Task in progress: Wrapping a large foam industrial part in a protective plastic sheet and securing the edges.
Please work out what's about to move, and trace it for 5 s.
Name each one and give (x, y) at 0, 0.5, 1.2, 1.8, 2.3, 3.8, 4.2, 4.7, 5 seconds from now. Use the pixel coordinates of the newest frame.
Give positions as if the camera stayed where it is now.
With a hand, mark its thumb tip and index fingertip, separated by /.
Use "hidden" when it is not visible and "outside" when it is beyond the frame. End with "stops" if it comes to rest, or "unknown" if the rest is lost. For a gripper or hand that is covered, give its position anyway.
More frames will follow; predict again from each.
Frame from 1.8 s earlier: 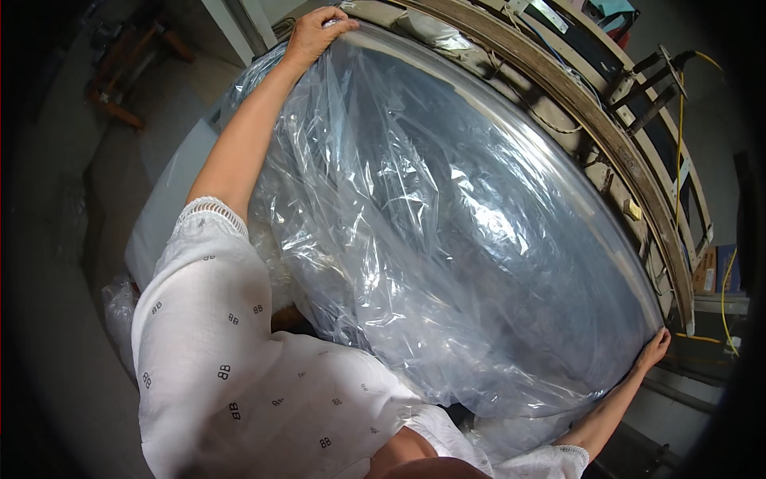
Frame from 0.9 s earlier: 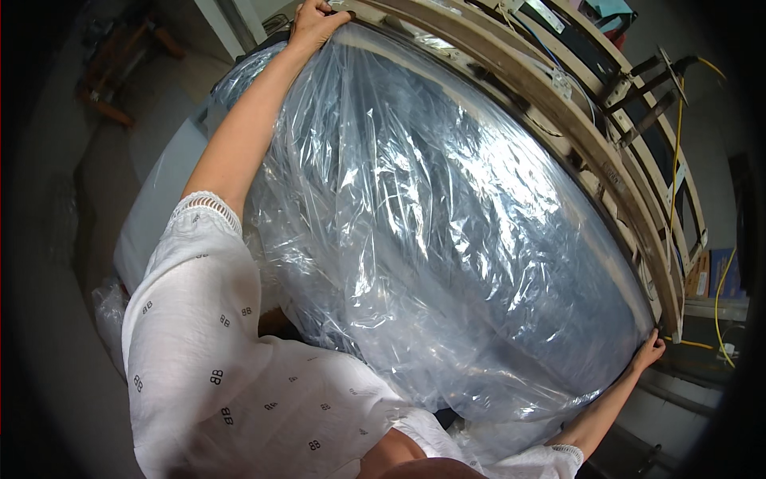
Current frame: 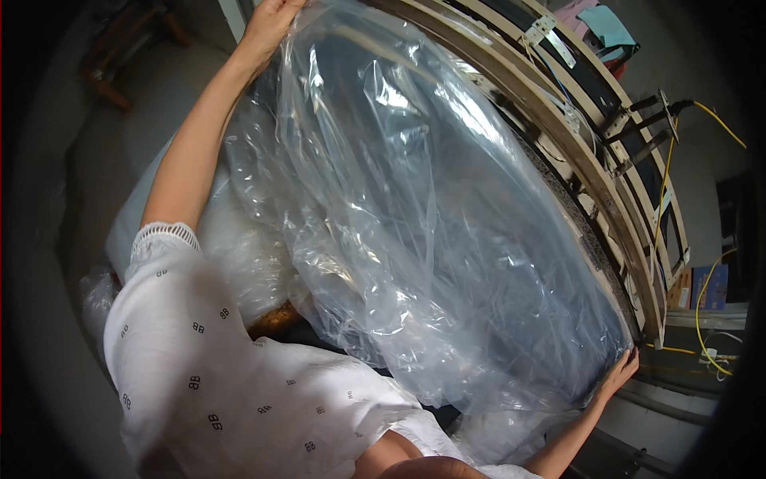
large clear plastic sheet: (425, 222) (344, 300) (353, 350) (418, 343) (457, 325) (515, 393) (514, 386) (519, 383) (511, 377)
left hand: outside/(309, 3) (183, 119)/(197, 108) (262, 265)/(273, 267) (272, 239)/(279, 235) (218, 90)/(219, 84) (548, 376)/(550, 367) (555, 371)/(557, 364) (562, 361)/(561, 356) (560, 354)/(558, 349)
right hand: (629, 352)/(637, 348) (488, 392)/(454, 375) (308, 332)/(306, 328) (390, 363)/(392, 357) (574, 370)/(590, 360) (560, 397)/(564, 378) (570, 376)/(567, 367) (574, 373)/(573, 362) (575, 356)/(576, 351)

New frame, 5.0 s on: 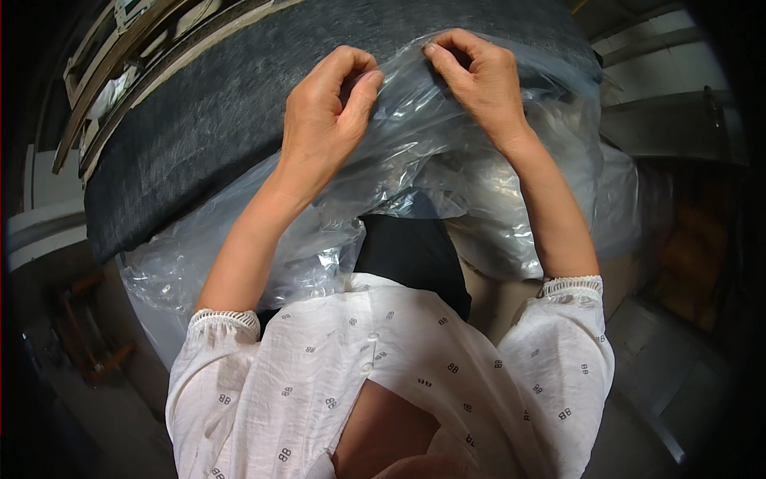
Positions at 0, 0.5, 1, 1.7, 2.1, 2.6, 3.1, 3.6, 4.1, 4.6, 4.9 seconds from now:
large clear plastic sheet: (377, 162) (287, 233) (315, 163) (333, 136) (329, 125) (270, 174) (282, 186) (332, 191) (363, 177) (335, 204) (359, 188)
left hand: (376, 80)/(371, 79) (346, 105)/(332, 93) (225, 51)/(225, 52) (231, 9)/(215, 25) (208, 18)/(206, 38) (153, 122)/(172, 127) (196, 131)/(198, 116) (433, 96)/(466, 75) (437, 71)/(440, 64) (335, 51)/(342, 40) (160, 92)/(156, 76)
right hand: (434, 53)/(434, 48) (408, 27)/(416, 15) outside outside outside (347, 15)/(363, 7) (365, 82)/(369, 61) (423, 127)/(428, 92) (497, 98)/(503, 81) (469, 155)/(471, 151) (537, 228)/(544, 221)

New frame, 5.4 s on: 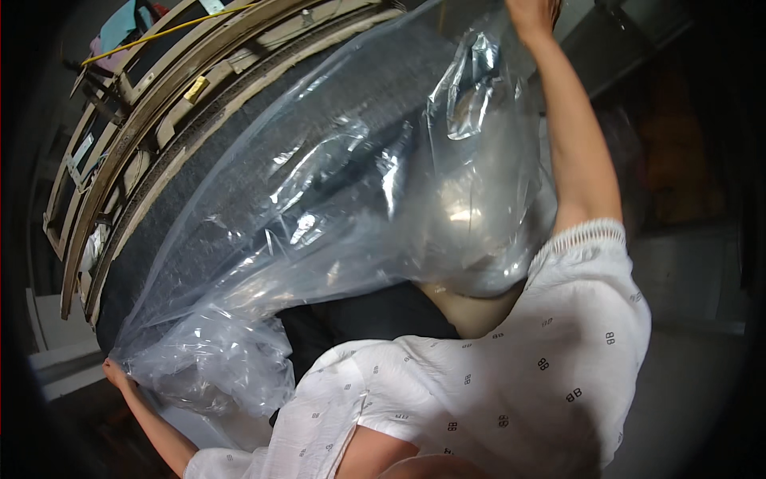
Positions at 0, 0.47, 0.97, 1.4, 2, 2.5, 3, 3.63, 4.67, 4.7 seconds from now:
large clear plastic sheet: (323, 210) (277, 240) (221, 315) (220, 315) (243, 314) (289, 275) (286, 244) (277, 244) (249, 265) (250, 269)
left hand: (104, 363)/(107, 365) (96, 354)/(97, 354) (96, 306)/(97, 305) (92, 304)/(93, 302) (92, 292)/(93, 292) (102, 278)/(102, 277) (101, 338)/(100, 340) (100, 350)/(100, 348) (95, 327)/(97, 321) (94, 311)/(95, 307)
right hand: outside (408, 32)/(410, 17) (202, 105)/(207, 104) (107, 323)/(120, 327) (596, 169)/(570, 134) (664, 81)/(666, 66) (433, 61)/(445, 57) (346, 58)/(360, 57) outside (384, 1)/outside

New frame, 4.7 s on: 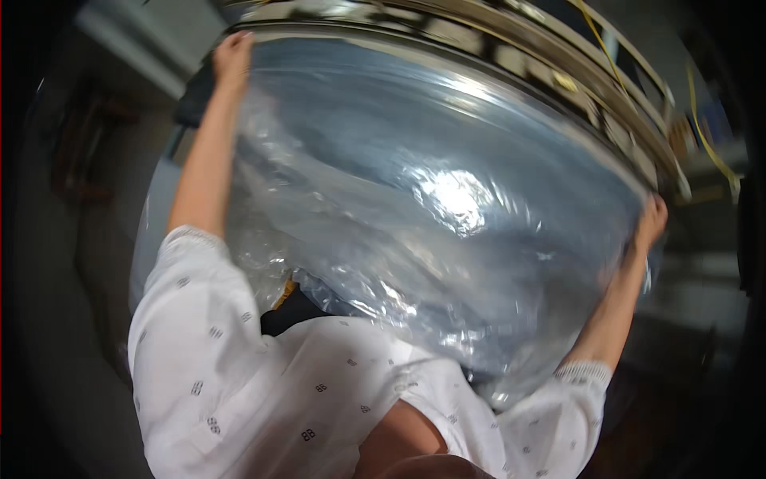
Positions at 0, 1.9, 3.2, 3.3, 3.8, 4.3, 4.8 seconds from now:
large clear plastic sheet: (425, 210) (366, 159) (399, 196) (416, 202) (474, 235) (479, 231) (526, 287)
left hand: (231, 39)/(235, 39) (183, 63)/(190, 58) (151, 54)/(142, 56) (202, 38)/(190, 31) (410, 63)/(409, 56) (399, 53)/(398, 48) (482, 113)/(486, 101)
right hand: (654, 188)/(655, 186) (634, 227)/(642, 220) (548, 190)/(554, 159) (593, 242)/(597, 222) (549, 309)/(553, 297) (548, 307)/(547, 295) (606, 339)/(600, 335)

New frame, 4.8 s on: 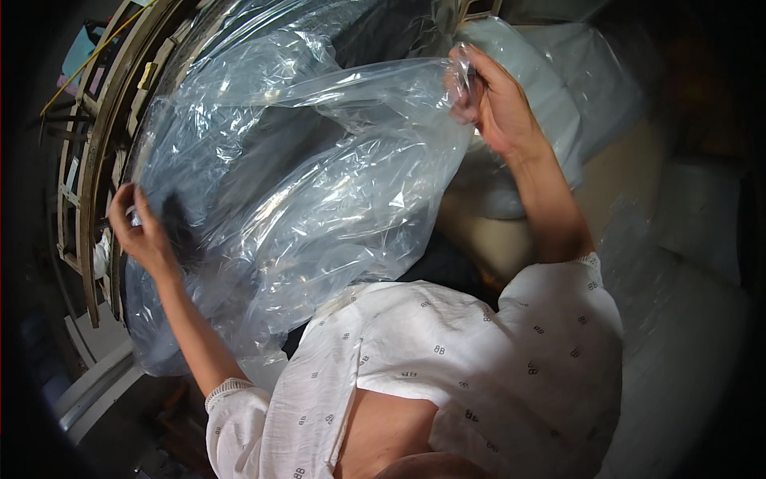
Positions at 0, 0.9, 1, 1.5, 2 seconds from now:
large clear plastic sheet: (299, 180) (219, 227) (216, 228) (195, 225) (203, 205)
left hand: (141, 196)/(135, 188) (328, 186)/(324, 110) (324, 190)/(322, 110) (258, 154)/(255, 141) (168, 88)/(174, 85)
right hand: (470, 52)/(456, 61) (356, 97)/(344, 59) (350, 105)/(319, 53) (273, 57)/(265, 46) outside

